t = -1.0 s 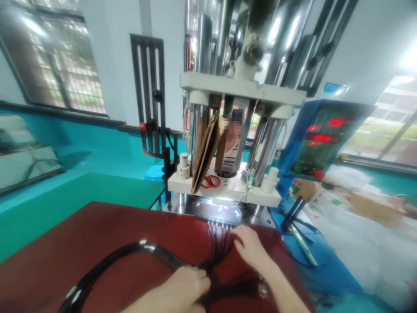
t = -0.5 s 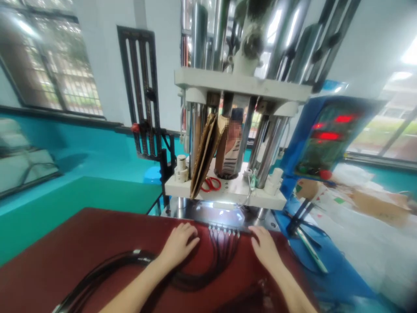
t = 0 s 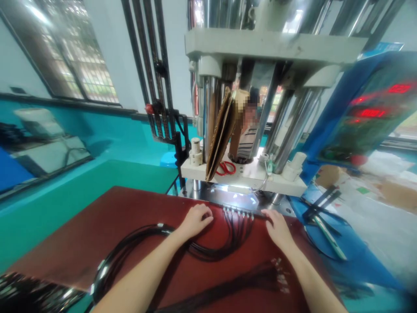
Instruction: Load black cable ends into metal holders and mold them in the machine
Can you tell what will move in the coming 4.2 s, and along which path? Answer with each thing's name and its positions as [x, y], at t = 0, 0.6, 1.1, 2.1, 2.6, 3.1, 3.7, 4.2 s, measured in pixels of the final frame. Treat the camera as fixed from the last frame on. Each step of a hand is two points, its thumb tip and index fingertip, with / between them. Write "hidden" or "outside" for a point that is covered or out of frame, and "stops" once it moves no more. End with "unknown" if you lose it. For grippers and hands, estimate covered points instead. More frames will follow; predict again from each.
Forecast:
metal holder bar: hidden hidden hidden [235, 181] [238, 182] [241, 183] [321, 270] outside
translucent plastic molding scrap: hidden hidden hidden hidden hidden [240, 188] [325, 287] outside
left hand: [212, 217]/[210, 218] [211, 218]/[211, 219] [211, 218]/[211, 218] [217, 187]/[216, 184] unknown

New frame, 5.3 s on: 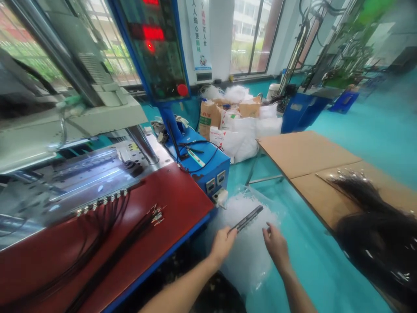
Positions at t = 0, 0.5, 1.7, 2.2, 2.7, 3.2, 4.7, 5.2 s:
black cable bundle with white labels: [39, 290] [39, 290] [39, 290] [39, 290] outside outside outside outside
metal holder bar: [246, 220] [248, 217] [237, 191] [229, 214] [169, 180] [145, 183] [120, 178] [120, 178]
left hand: [236, 228]/[236, 239] [232, 231]/[230, 241] [235, 197]/[236, 207] [213, 214]/[213, 229] [36, 303]/[41, 281] outside/[2, 297] [63, 203]/[66, 204] [68, 189]/[70, 183]
right hand: [264, 227]/[264, 225] [261, 209]/[258, 210] [271, 253]/[270, 245] [254, 210]/[249, 192] [189, 185]/[192, 185] [160, 182]/[161, 179] unknown

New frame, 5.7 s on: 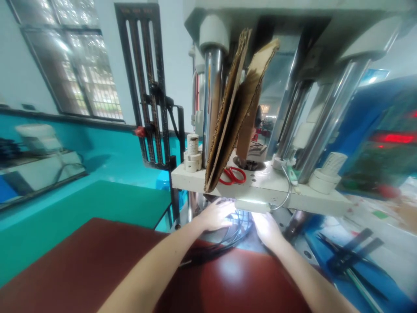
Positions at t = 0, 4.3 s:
black cable bundle with white labels: [189, 260] [202, 253]
left hand: [233, 226]/[237, 213] [230, 202]/[230, 200]
right hand: [257, 217]/[249, 209] [255, 205]/[256, 207]

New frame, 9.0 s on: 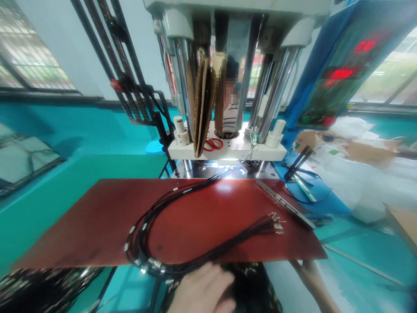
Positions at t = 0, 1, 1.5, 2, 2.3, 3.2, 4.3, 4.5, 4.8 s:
black cable bundle with metal tips: [218, 250] [234, 257] [241, 258] [240, 261] [235, 259] [228, 270] [226, 272] stops
metal holder bar: [284, 204] [284, 204] [284, 204] [284, 204] [281, 200] [261, 207] [259, 212] stops
left hand: [228, 300]/[232, 281] [276, 233]/[267, 232] [292, 225]/[285, 227] [290, 240]/[284, 235] [275, 221]/[270, 222] [259, 234]/[260, 240] [259, 228]/[257, 229] [259, 224]/[256, 227] [256, 216]/[253, 219]
right hand: [291, 252]/[291, 249] [295, 219]/[288, 205] [279, 212]/[270, 194] [296, 243]/[286, 240] [292, 218]/[287, 202] [269, 216]/[265, 231] [267, 218]/[260, 210] [265, 218]/[258, 210] [268, 218]/[261, 208]

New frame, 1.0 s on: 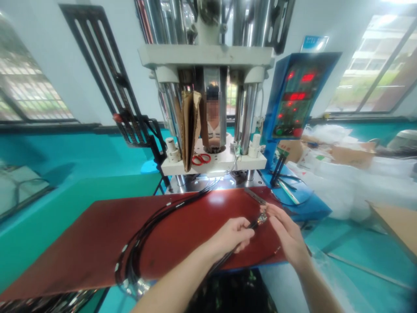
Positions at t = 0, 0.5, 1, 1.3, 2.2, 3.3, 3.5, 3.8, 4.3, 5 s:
black cable bundle with metal tips: [222, 259] [228, 261] [228, 265] [224, 262] [218, 276] [216, 279] [215, 279] [214, 277] [215, 270] [213, 272]
metal holder bar: [262, 202] [262, 202] [262, 202] [264, 203] [244, 210] [243, 216] [242, 215] [244, 214] [244, 215] [239, 215]
left hand: [255, 231]/[249, 232] [270, 223]/[266, 226] [271, 237]/[267, 234] [257, 221]/[254, 224] [246, 237]/[247, 243] [245, 231]/[244, 232] [244, 227]/[242, 230] [241, 219]/[239, 223] [246, 223]/[242, 226] [243, 223]/[237, 226]
right hand: [271, 216]/[267, 205] [257, 212]/[250, 197] [278, 241]/[269, 240] [276, 219]/[270, 205] [253, 218]/[251, 233] [250, 220]/[246, 215] [249, 221]/[245, 215] [252, 220]/[248, 214] [250, 221]/[247, 214] [246, 222]/[244, 216]

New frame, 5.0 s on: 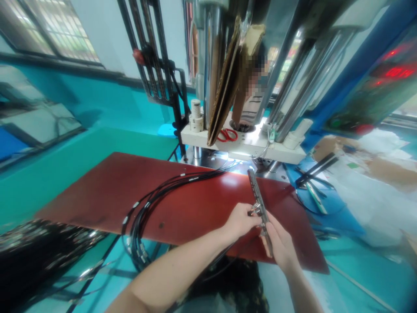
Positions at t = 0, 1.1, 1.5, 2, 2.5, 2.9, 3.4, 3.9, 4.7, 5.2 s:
black cable bundle with metal tips: [220, 258] [224, 249] [223, 248] [222, 249] [221, 249] [221, 248] [220, 243] stops
left hand: [262, 221]/[254, 222] [258, 215]/[262, 212] [258, 208]/[251, 209] [262, 214]/[254, 217] [257, 204]/[255, 211] [258, 204]/[254, 211] [254, 197]/[253, 207] [255, 200]/[249, 199] [244, 192]/[241, 199] [247, 196]/[242, 202]

